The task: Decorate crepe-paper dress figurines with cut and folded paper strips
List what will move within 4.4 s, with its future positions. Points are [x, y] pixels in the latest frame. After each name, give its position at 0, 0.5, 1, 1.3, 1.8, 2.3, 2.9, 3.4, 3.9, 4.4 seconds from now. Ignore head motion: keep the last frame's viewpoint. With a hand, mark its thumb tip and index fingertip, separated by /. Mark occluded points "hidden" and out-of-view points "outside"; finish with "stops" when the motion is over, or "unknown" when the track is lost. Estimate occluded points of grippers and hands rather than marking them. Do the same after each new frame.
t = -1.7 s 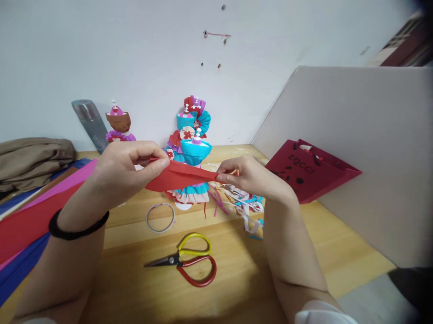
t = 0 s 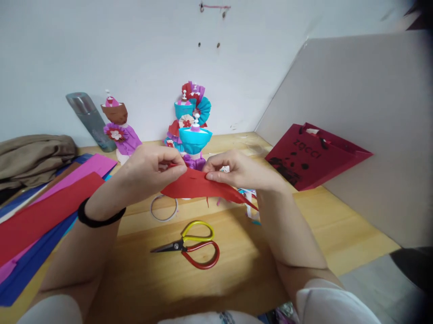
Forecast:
red crepe-paper strip: [200, 185] [197, 167] [205, 147] [203, 149] [200, 153] [200, 151] [204, 151] [205, 152] [200, 149] [199, 151]
left hand: [181, 166]/[176, 177] [164, 150]/[159, 161] [162, 130]/[166, 135] [158, 130]/[162, 137] [166, 132]/[167, 140] [170, 134]/[170, 141] [171, 134]/[173, 143] [175, 135]/[175, 144] [168, 144]/[176, 143] [174, 147]/[181, 142]
right hand: [206, 177]/[207, 182] [221, 154]/[225, 164] [226, 143]/[232, 143] [225, 148]/[230, 154] [220, 153]/[225, 160] [219, 155]/[226, 161] [220, 158]/[231, 165] [218, 162]/[233, 167] [216, 157]/[223, 163] [213, 164]/[228, 169]

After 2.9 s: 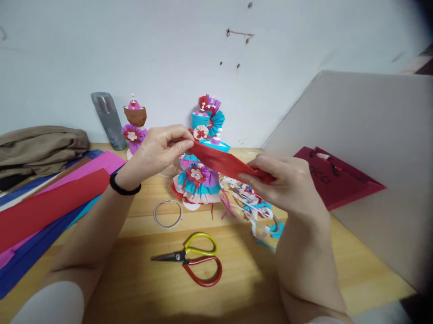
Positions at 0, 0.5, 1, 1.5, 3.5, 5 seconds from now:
red crepe-paper strip: [223, 163] [224, 164] [218, 160] [216, 161] [212, 168] [222, 155]
left hand: [193, 142]/[193, 150] [197, 143]/[194, 152] [187, 151]/[195, 151] [192, 154]/[199, 150] [206, 171]/[205, 139] [198, 171]/[199, 171]
right hand: [237, 172]/[248, 180] [236, 175]/[250, 182] [232, 170]/[239, 177] [228, 176]/[243, 183] [230, 169]/[235, 180] [241, 164]/[235, 171]

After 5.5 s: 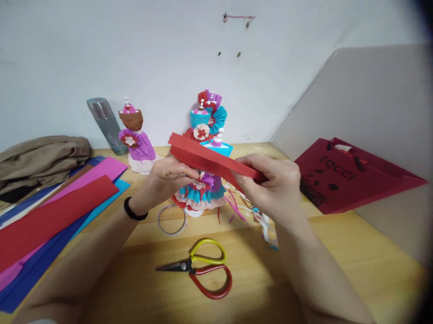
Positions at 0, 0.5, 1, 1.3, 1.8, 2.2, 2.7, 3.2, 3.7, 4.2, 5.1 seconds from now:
red crepe-paper strip: [213, 161] [207, 164] [203, 163] [201, 163] [210, 161] [202, 161] [212, 170] [210, 169] [211, 167] stops
left hand: [199, 179]/[199, 182] [198, 179]/[198, 179] [196, 179]/[197, 179] [195, 179]/[196, 179] [195, 180]/[198, 182] [196, 179]/[197, 180] [194, 178]/[198, 180] [187, 168]/[180, 163] [191, 164]/[190, 154] [194, 170]/[193, 165] [196, 170]/[197, 163]
right hand: [237, 169]/[230, 174] [229, 172]/[221, 176] [227, 173]/[218, 176] [220, 176]/[213, 179] [227, 180]/[221, 180] [218, 180]/[212, 180] [228, 185]/[223, 189] [229, 176]/[229, 186] [230, 174]/[228, 182] [220, 173]/[234, 179] [214, 174]/[227, 173]

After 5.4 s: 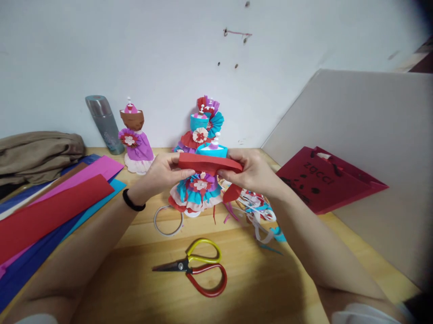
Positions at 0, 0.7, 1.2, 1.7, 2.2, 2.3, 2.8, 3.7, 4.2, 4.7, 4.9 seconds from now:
red crepe-paper strip: [210, 165] [209, 166] [208, 165] [207, 163] [208, 165] [209, 165] [205, 161] [203, 166] [203, 167] [210, 172] [211, 173]
left hand: [198, 174]/[198, 165] [199, 172]/[198, 163] [198, 173]/[197, 166] [198, 172]/[196, 161] [195, 170]/[196, 164] [195, 169]/[195, 165] [195, 165]/[196, 160] [198, 167]/[200, 164] [200, 170]/[202, 163] [204, 172]/[205, 167] [205, 174]/[209, 166]
right hand: [220, 172]/[226, 174] [212, 177]/[227, 177] [216, 174]/[226, 176] [215, 172]/[220, 172] [219, 167]/[217, 169] [220, 167]/[217, 169] [215, 164]/[213, 165] [202, 175]/[204, 173] [202, 174]/[203, 172] [207, 176]/[189, 136] [208, 176]/[186, 136]

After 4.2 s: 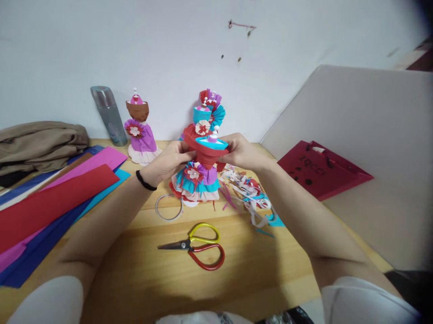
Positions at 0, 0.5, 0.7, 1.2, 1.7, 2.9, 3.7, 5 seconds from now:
red crepe-paper strip: [207, 156] [213, 160] [214, 162] [212, 160] [210, 157] [223, 160] [221, 157] [215, 159]
left hand: [204, 158]/[205, 152] [207, 160]/[208, 156] [208, 162]/[211, 155] [208, 162]/[211, 157] [210, 170]/[213, 157] [221, 160]/[214, 149] [222, 161]/[217, 152] [217, 166]/[219, 147]
right hand: [206, 162]/[206, 161] [210, 164]/[194, 127] [211, 164]/[191, 127] [209, 162]/[194, 138] [208, 160]/[196, 138] [228, 161]/[234, 167] [233, 161]/[235, 160] [218, 151]/[221, 150]

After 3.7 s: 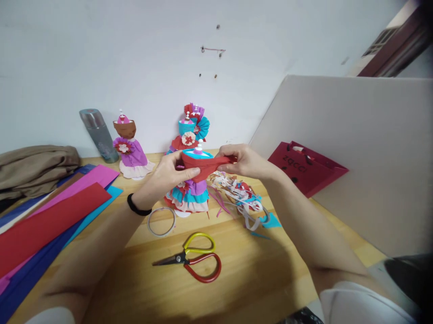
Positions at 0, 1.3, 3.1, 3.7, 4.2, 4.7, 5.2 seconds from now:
red crepe-paper strip: [204, 167] [198, 169] [200, 170] [196, 167] [199, 168] [200, 164] [201, 163]
left hand: [204, 171]/[200, 162] [199, 176]/[201, 157] [184, 152]/[189, 160] [184, 148]/[182, 148] [180, 148]/[177, 149] [182, 167]/[183, 158] [183, 168]/[179, 161]
right hand: [216, 169]/[219, 168] [202, 161]/[204, 160] [195, 153]/[197, 153] [208, 153]/[198, 148] [210, 172]/[214, 173] [214, 162]/[220, 166] [210, 162]/[219, 166]

